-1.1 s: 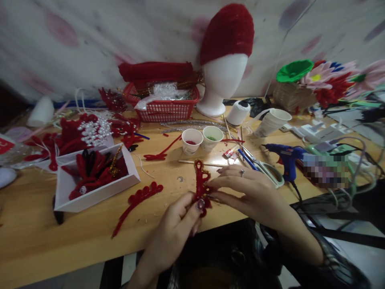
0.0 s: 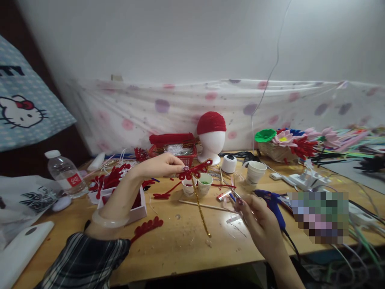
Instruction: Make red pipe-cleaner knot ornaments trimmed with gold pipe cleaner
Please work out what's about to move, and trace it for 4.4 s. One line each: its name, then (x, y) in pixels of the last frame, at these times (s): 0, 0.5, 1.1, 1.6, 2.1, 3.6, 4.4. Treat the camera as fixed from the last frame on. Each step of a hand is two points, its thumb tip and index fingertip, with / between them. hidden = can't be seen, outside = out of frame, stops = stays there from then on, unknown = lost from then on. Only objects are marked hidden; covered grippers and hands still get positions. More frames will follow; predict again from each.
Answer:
red pipe-cleaner knot ornament with gold trim: (194, 172) (186, 207) (179, 217) (178, 222) (201, 219) (190, 210) (188, 215)
left hand: (190, 170)/(181, 176) (189, 210)/(188, 219) (182, 220)/(179, 227) (181, 227)/(176, 230) (202, 227)/(197, 233) (193, 212)/(193, 219) (190, 222)/(189, 225)
right hand: (238, 200)/(235, 205) (217, 219)/(215, 216) (210, 224)/(207, 228) (238, 232)/(245, 255) (224, 223)/(222, 223) (217, 209)/(219, 199) (220, 192)/(217, 196)

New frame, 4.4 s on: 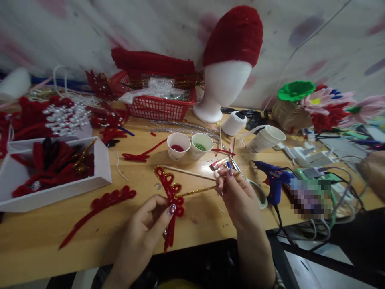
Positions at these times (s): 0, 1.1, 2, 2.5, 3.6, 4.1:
red pipe-cleaner knot ornament with gold trim: (171, 197) (106, 217) (194, 223) (224, 226) (154, 185) (152, 192)
left hand: (174, 207)/(172, 210) (98, 228)/(96, 226) (195, 227)/(203, 233) (240, 265)/(244, 259) (153, 183)/(166, 184) (151, 192)/(170, 205)
right hand: (227, 171)/(219, 173) (241, 222)/(228, 184) (200, 266)/(194, 250) (207, 284)/(200, 275) (228, 270)/(205, 244) (234, 248)/(216, 235)

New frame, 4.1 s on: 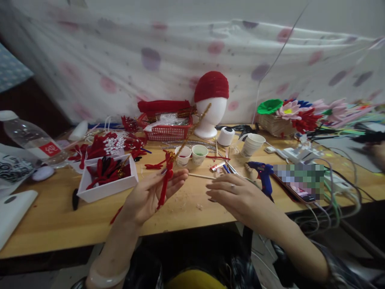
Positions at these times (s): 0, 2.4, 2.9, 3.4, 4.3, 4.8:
red pipe-cleaner knot ornament with gold trim: (168, 169) (114, 163) (116, 162) (143, 175) (140, 176) (152, 187)
left hand: (167, 172)/(177, 170) (121, 164)/(116, 166) (120, 165)/(117, 166) (142, 177)/(147, 171) (143, 181)/(144, 177) (156, 189)/(156, 187)

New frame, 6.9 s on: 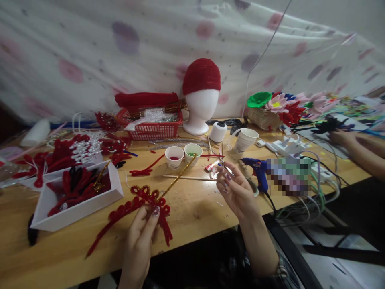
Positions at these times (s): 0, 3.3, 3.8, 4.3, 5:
red pipe-cleaner knot ornament with gold trim: (154, 203) (157, 205) (157, 206) (190, 193) (199, 223)
left hand: (158, 210)/(157, 209) (165, 214)/(155, 211) (168, 214)/(156, 209) (198, 201)/(195, 194) (203, 228)/(202, 222)
right hand: (226, 178)/(225, 165) (304, 170)/(309, 159) (333, 175)/(317, 165) (251, 193)/(231, 200) (247, 208)/(215, 217)

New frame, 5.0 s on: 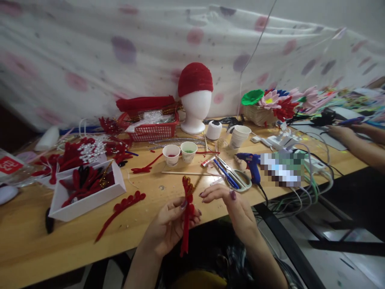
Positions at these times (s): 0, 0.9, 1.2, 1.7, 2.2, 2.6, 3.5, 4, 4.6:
red pipe-cleaner knot ornament with gold trim: (188, 205) (158, 197) (157, 200) (165, 206) (144, 195) (163, 194) (161, 185) (166, 187) (166, 190)
left hand: (191, 207)/(192, 205) (162, 193)/(162, 201) (159, 194)/(163, 206) (166, 200)/(179, 195) (141, 195)/(143, 192) (166, 199)/(168, 204) (165, 190)/(169, 192) (169, 190)/(173, 195) (174, 192)/(178, 199)
right hand: (230, 191)/(203, 201) (206, 205)/(215, 163) (175, 202)/(175, 179) (189, 184)/(185, 198) (232, 172)/(232, 158) (197, 184)/(194, 166) (179, 185)/(175, 188) (182, 187)/(178, 191) (186, 192)/(181, 196)

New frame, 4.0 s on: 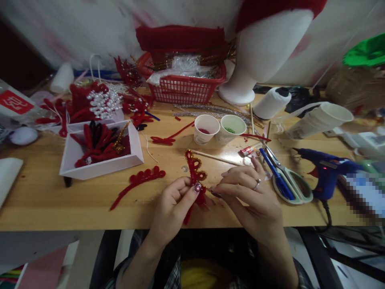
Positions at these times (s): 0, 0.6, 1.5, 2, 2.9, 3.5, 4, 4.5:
red pipe-cleaner knot ornament with gold trim: (196, 178) (198, 188) (204, 188) (205, 187) (198, 176) (199, 181) (198, 182) (197, 183)
left hand: (199, 184)/(203, 192) (212, 196)/(213, 205) (194, 186)/(191, 188) (204, 194)/(202, 190) (193, 192)/(195, 180) (206, 194)/(206, 197) (207, 193)/(201, 203) (206, 194)/(206, 205)
right hand: (221, 186)/(214, 192) (228, 200)/(222, 206) (236, 192)/(230, 199) (237, 192)/(231, 199) (255, 196)/(258, 193) (231, 202)/(220, 209) (223, 206)/(216, 214) (224, 206)/(210, 212)

